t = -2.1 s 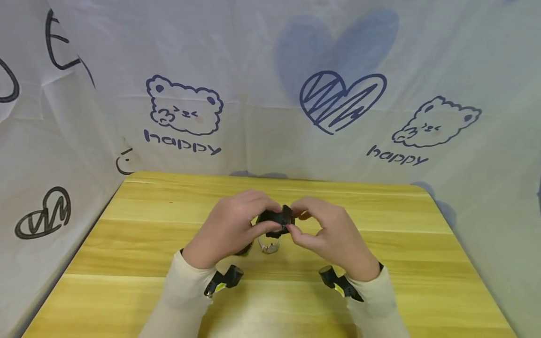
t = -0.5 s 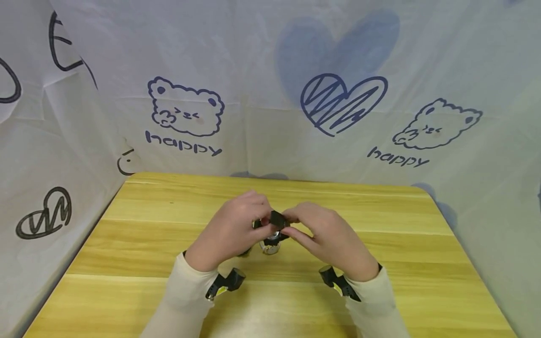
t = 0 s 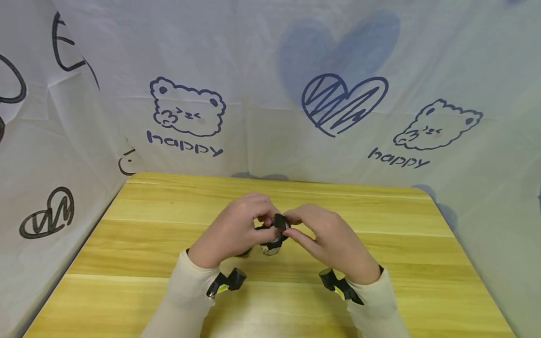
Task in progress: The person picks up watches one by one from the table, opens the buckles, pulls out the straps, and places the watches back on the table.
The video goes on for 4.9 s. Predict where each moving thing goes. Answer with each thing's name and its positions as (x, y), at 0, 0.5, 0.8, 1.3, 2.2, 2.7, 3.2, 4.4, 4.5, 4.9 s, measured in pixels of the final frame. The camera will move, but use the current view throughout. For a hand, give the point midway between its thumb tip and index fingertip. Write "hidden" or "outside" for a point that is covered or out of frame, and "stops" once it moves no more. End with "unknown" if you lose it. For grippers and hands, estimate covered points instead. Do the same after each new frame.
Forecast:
chunky black sports watch: (276, 232) (277, 231) (274, 231) (274, 231) (276, 224) (276, 220) (277, 221) (280, 223) (280, 223) (276, 227)
left hand: (275, 225) (274, 224) (274, 222) (277, 218) (280, 222) (284, 215) (284, 214) (280, 215) (280, 215) (279, 221)
right hand: (279, 223) (281, 224) (284, 223) (283, 221) (283, 215) (288, 215) (286, 217) (288, 221) (288, 221) (283, 224)

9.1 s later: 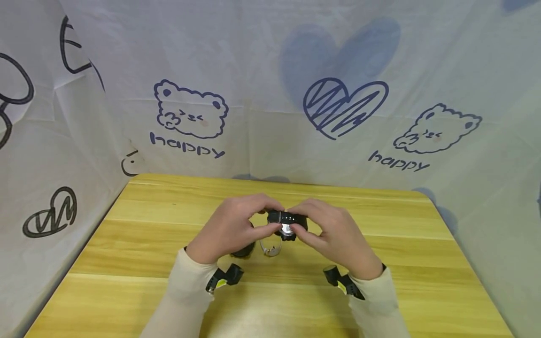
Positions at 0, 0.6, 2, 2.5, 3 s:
chunky black sports watch: (287, 223) (286, 224) (283, 228) (296, 240) (298, 240)
right hand: (285, 217) (287, 217) (290, 213) (295, 213) (297, 216)

